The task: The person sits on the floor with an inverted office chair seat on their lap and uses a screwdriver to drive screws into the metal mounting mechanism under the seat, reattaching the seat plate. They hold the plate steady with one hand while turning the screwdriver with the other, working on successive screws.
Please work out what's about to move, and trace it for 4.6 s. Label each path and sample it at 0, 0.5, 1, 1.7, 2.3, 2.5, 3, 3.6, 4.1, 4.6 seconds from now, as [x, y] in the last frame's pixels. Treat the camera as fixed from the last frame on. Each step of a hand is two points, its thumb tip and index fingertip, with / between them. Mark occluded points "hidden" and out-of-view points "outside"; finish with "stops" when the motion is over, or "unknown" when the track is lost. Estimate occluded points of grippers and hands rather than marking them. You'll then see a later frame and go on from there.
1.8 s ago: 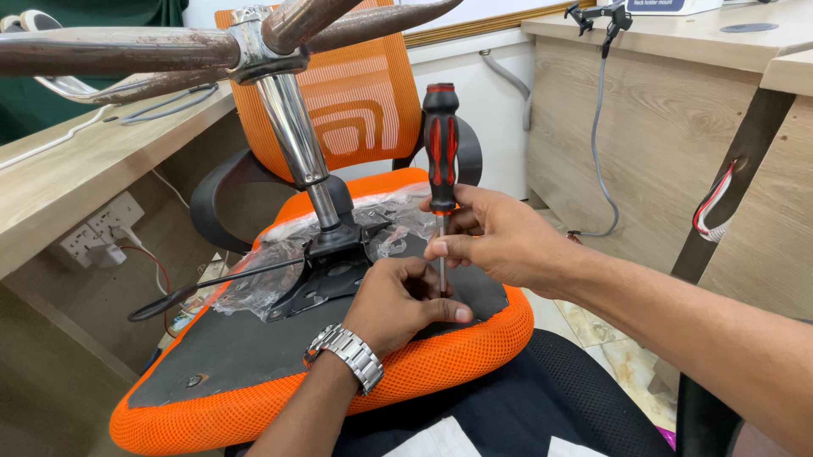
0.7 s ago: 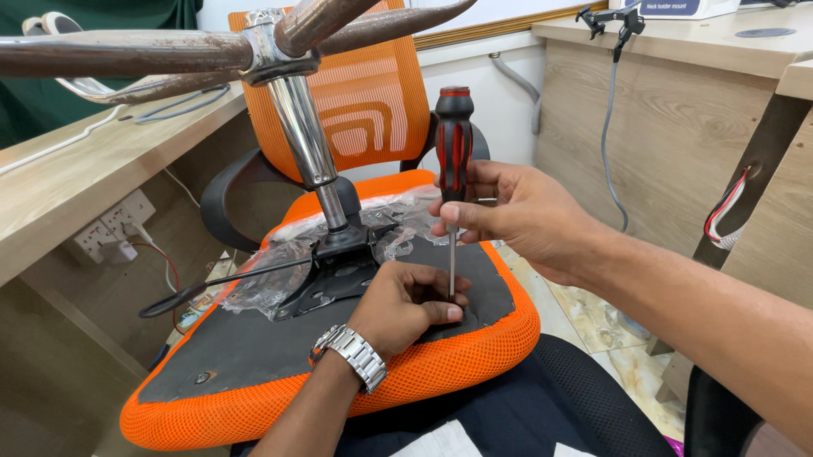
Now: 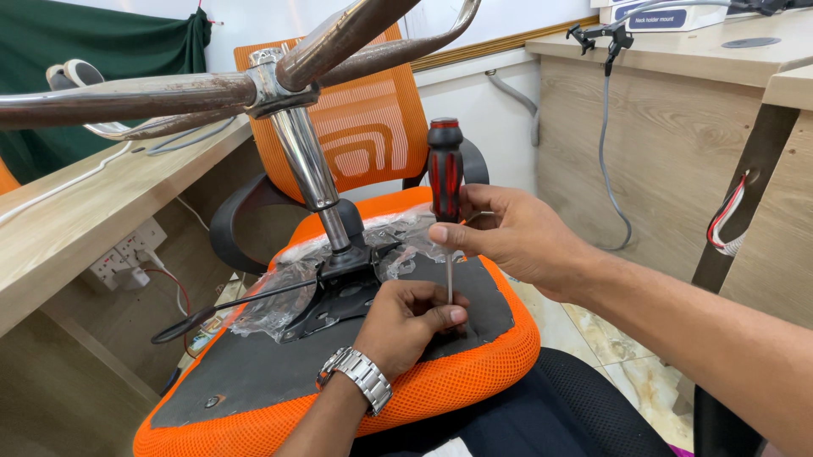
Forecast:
red and black screwdriver: [447, 216] [455, 216] [454, 218] [448, 219] [442, 223] [458, 220] [458, 219] [430, 229] [426, 222] [410, 232]
right hand: [439, 236]/[434, 218] [436, 237]/[435, 225] [439, 236]/[433, 202] [442, 233]/[435, 218] [438, 244]/[428, 223] [443, 244]/[443, 230] [441, 239]/[437, 230] [436, 236]/[423, 204] [396, 231]/[396, 217] [399, 238]/[396, 221]

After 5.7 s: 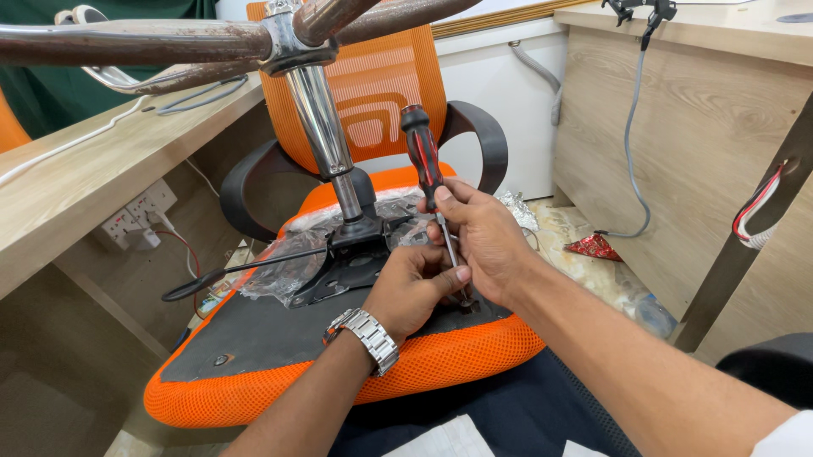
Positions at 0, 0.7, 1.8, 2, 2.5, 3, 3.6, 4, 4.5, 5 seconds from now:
red and black screwdriver: [434, 198] [448, 185] [447, 179] [440, 184] [426, 181] [429, 196] [439, 198] [439, 184] [466, 189] [457, 200]
orange office chair seat with chrome base: [357, 263] [348, 271] [339, 247] [338, 248] [320, 254] [343, 269] [343, 275] [339, 270] [327, 273] [333, 280]
left hand: [467, 272]/[470, 281] [468, 266]/[468, 271] [468, 266]/[463, 274] [472, 256]/[469, 267] [451, 264]/[455, 269] [465, 272]/[464, 276] [468, 279]/[470, 285] [468, 268]/[476, 271] [469, 275]/[479, 277] [476, 284]/[477, 284]
right hand: [440, 188]/[423, 192] [452, 178]/[437, 178] [454, 175]/[436, 161] [448, 181]/[435, 165] [441, 167]/[427, 165] [431, 182]/[416, 186] [445, 179]/[424, 194] [427, 197]/[448, 169] [451, 209]/[461, 179] [443, 221]/[445, 204]

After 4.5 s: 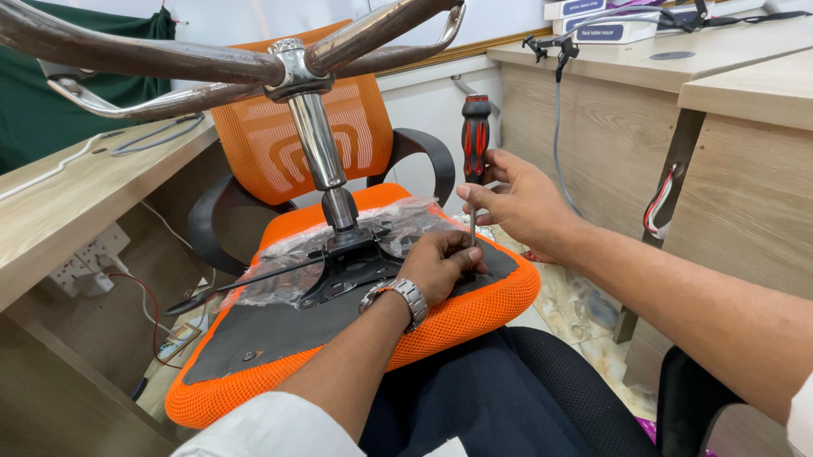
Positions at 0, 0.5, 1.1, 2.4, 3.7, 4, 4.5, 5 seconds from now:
red and black screwdriver: [474, 178] [465, 188] [450, 186] [449, 196] [441, 191] [438, 192] [437, 197] [425, 210]
orange office chair seat with chrome base: [352, 265] [360, 270] [366, 262] [356, 268] [365, 262] [377, 260] [398, 251] [391, 250]
left hand: [476, 252]/[482, 254] [482, 259]/[482, 261] [484, 255]/[483, 260] [482, 262]/[476, 268] [469, 255]/[477, 269] [466, 256]/[469, 273] [467, 266]/[467, 279] [468, 278]/[468, 288]
right hand: [465, 193]/[467, 172] [457, 205]/[453, 194] [445, 188]/[442, 202] [449, 207]/[445, 206] [435, 198]/[437, 204] [438, 192]/[432, 206] [437, 201]/[431, 215] [427, 214]/[425, 228]

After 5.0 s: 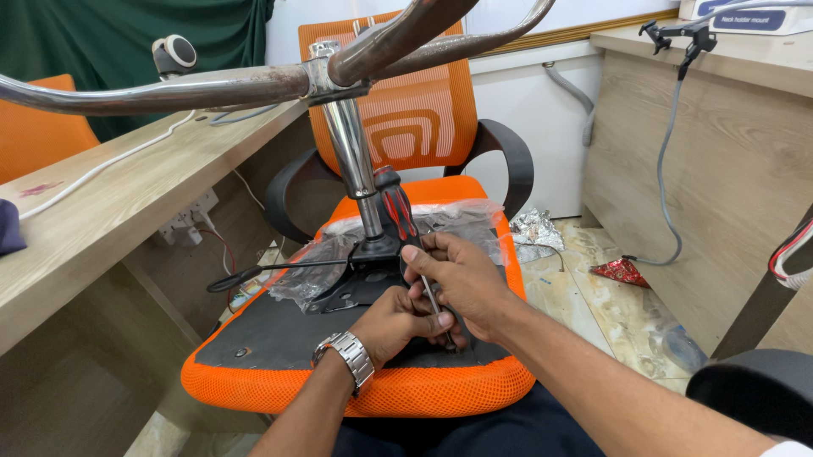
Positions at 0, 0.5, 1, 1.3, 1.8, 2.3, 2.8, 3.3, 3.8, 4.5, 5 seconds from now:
red and black screwdriver: [410, 244] [425, 240] [423, 240] [422, 238] [430, 236] [452, 238] [463, 253] [459, 253] [434, 247] [443, 242] [426, 247]
orange office chair seat with chrome base: [376, 277] [363, 281] [369, 274] [361, 269] [359, 270] [352, 279] [351, 281] [366, 273] [362, 278] stops
left hand: [452, 319]/[451, 329] [449, 315]/[453, 318] [451, 315]/[453, 323] [454, 315]/[457, 322] [459, 313]/[464, 322] [461, 337]/[457, 323] [448, 338]/[443, 328] [444, 339]/[432, 328] [444, 339]/[442, 323] [443, 342]/[438, 327] [439, 338]/[437, 327]
right hand: [410, 250]/[410, 261] [427, 241]/[421, 258] [423, 240]/[420, 259] [426, 236]/[420, 255] [435, 232]/[431, 251] [450, 242]/[445, 251] [458, 259]/[450, 266] [456, 258]/[448, 273] [429, 252]/[422, 260] [441, 245]/[433, 253] [426, 251]/[415, 258]

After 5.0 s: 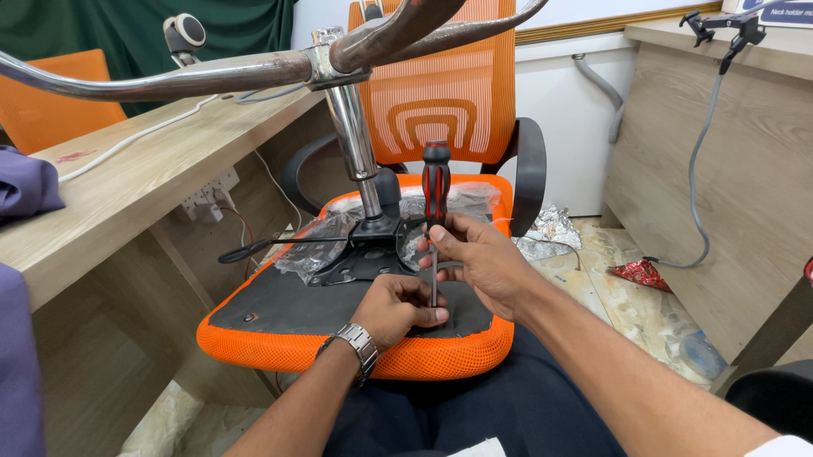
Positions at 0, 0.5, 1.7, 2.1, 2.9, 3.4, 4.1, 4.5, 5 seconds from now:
red and black screwdriver: [436, 225] [432, 222] [418, 221] stops
left hand: [443, 316]/[442, 306] [447, 301]/[446, 297] [448, 293]/[445, 293] [447, 290]/[447, 290] [445, 292]/[448, 291] [446, 294]/[446, 292] [445, 294]/[444, 293] [441, 289]/[441, 288] [448, 289]/[448, 284]
right hand: [435, 229]/[424, 235] [419, 223]/[416, 234] [414, 225]/[405, 218] [428, 218]/[417, 206] [431, 218]/[415, 211] [430, 220]/[412, 208] [427, 221]/[410, 209] [423, 216]/[407, 218] [424, 214]/[412, 214]

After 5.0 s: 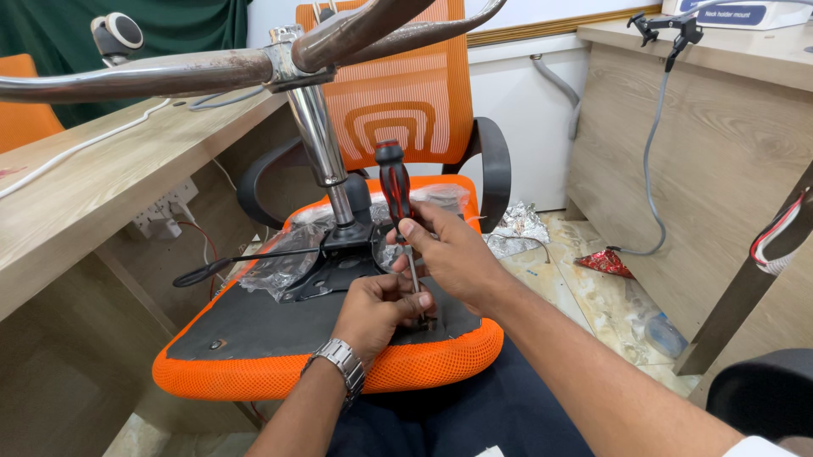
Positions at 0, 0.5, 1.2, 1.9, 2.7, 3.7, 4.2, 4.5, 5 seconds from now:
left hand: [430, 298]/[430, 293] [426, 302]/[431, 296] [429, 327]/[427, 313] [426, 322]/[429, 305] [427, 308]/[428, 304] [423, 306]/[427, 294] [418, 306]/[427, 286] [423, 310]/[429, 288] [424, 315]/[423, 293]
right hand: [402, 222]/[390, 222] [410, 231]/[397, 217] [398, 238]/[397, 229] [398, 232]/[393, 218] [399, 229]/[389, 238] [413, 223]/[397, 210] [419, 222]/[404, 212] [396, 227]/[400, 222] [400, 229]/[392, 209]

